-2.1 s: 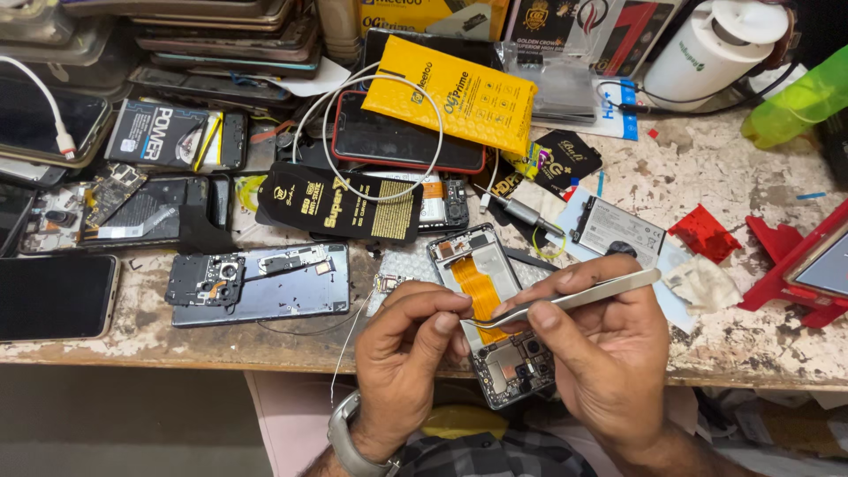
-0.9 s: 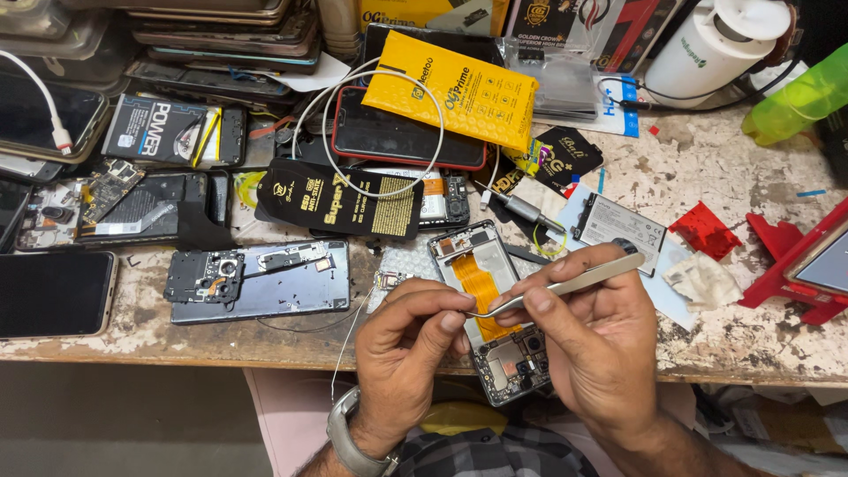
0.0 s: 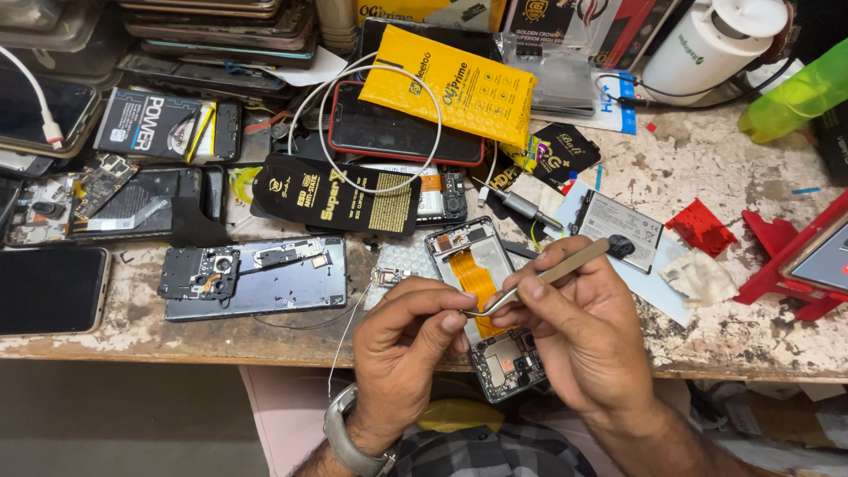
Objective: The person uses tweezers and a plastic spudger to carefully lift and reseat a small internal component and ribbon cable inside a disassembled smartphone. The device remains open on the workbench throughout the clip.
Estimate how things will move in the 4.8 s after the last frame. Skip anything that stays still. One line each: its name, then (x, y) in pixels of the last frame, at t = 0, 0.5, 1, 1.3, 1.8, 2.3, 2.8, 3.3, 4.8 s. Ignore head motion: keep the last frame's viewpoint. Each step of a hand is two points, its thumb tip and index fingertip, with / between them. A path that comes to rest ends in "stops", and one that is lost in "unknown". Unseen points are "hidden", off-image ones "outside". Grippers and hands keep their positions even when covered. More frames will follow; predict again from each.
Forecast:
curved metal tweezers: (546, 278) (551, 272) (611, 253) (653, 287) (627, 371) (605, 393) (590, 388) (586, 379) (614, 312)
left hand: (455, 314)/(466, 302) (462, 317)/(469, 301) (456, 321)/(461, 306) (468, 316)/(474, 303) (490, 311)/(503, 303) (478, 309)/(496, 307) (482, 308)/(493, 308) (475, 305)/(491, 308) (478, 314)/(492, 308)
right hand: (534, 281)/(543, 263) (565, 270)/(557, 259) (643, 251)/(628, 237) (639, 291)/(673, 269) (578, 354)/(650, 356) (550, 364)/(617, 379) (536, 358)/(592, 370) (534, 355)/(592, 366) (568, 317)/(612, 302)

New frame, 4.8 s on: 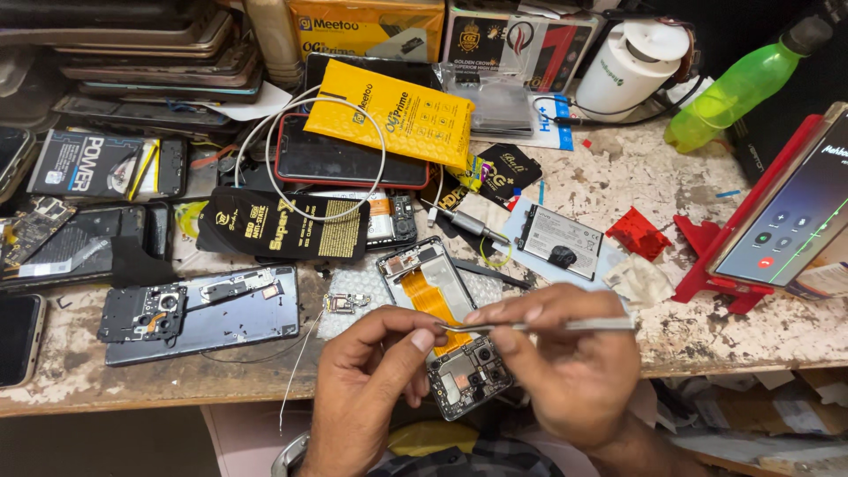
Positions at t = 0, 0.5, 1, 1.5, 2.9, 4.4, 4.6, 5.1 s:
curved metal tweezers: (541, 326) (511, 274) (508, 280) (510, 281) (513, 281) (519, 253) (490, 201) (427, 203)
left hand: (420, 336)/(436, 330) (432, 333)/(428, 303) (430, 326)/(437, 310) (434, 329)/(437, 314) (434, 329)/(437, 314) (429, 343)/(410, 306) (457, 395)/(385, 298) (467, 423)/(354, 268)
right hand: (500, 333)/(537, 316) (509, 275)/(513, 258) (505, 282)/(509, 266) (506, 284)/(509, 266) (506, 285)/(512, 265) (505, 256)/(511, 239) (469, 211)/(479, 195) (409, 222)/(417, 204)

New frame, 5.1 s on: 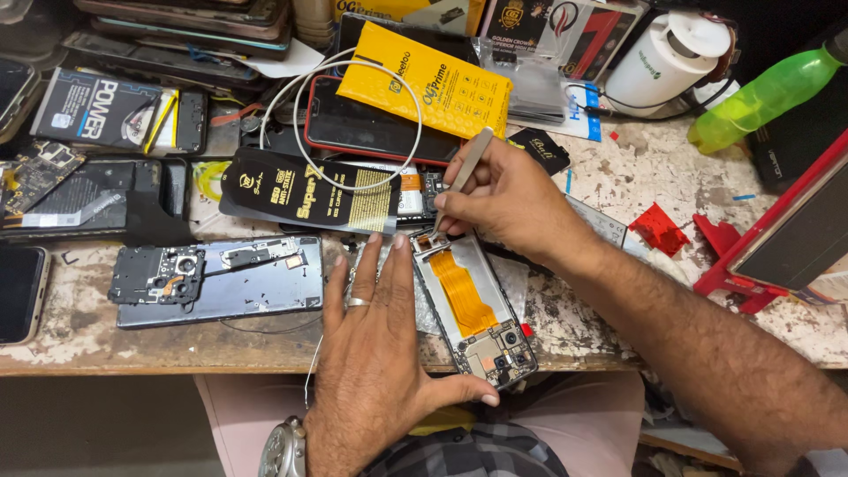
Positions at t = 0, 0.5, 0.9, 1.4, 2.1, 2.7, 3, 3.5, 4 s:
curved metal tweezers: (461, 179) (455, 176) (452, 176) (450, 174) (453, 175) (471, 150) (508, 166) (504, 176) (522, 174)
opened smartphone with orange ribbon cable: (470, 306) (470, 306) (470, 306) (470, 306) (470, 306) (470, 306) (470, 306) (467, 296) (467, 340)
left hand: (497, 403)/(391, 240) (497, 405)/(394, 244) (497, 408)/(396, 246) (497, 409)/(397, 249) (498, 408)/(396, 249) (499, 407)/(396, 244) (498, 426)/(419, 274) (463, 394)/(472, 377) (453, 425)/(458, 405)
right hand: (441, 197)/(450, 179) (437, 195)/(446, 178) (439, 193)/(444, 176) (437, 191)/(444, 176) (438, 192)/(446, 178) (456, 165)/(459, 151) (483, 181)/(490, 158) (487, 186)/(495, 163) (511, 186)/(509, 162)

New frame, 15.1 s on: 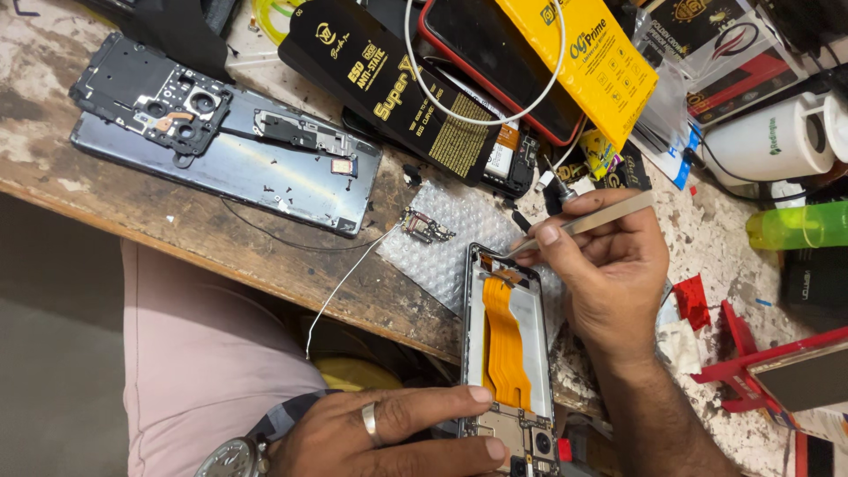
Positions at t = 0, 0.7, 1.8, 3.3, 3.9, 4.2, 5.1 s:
curved metal tweezers: (572, 227) (580, 229) (618, 277) (594, 289) stops
left hand: outside/(480, 453) outside/(486, 454) (437, 410)/(458, 382) (449, 425)/(460, 420) (449, 414)/(462, 406) stops
right hand: (554, 229)/(576, 204) (561, 229)/(584, 206) (595, 279)/(624, 267) (560, 288)/(580, 278) (563, 283)/(586, 276) stops

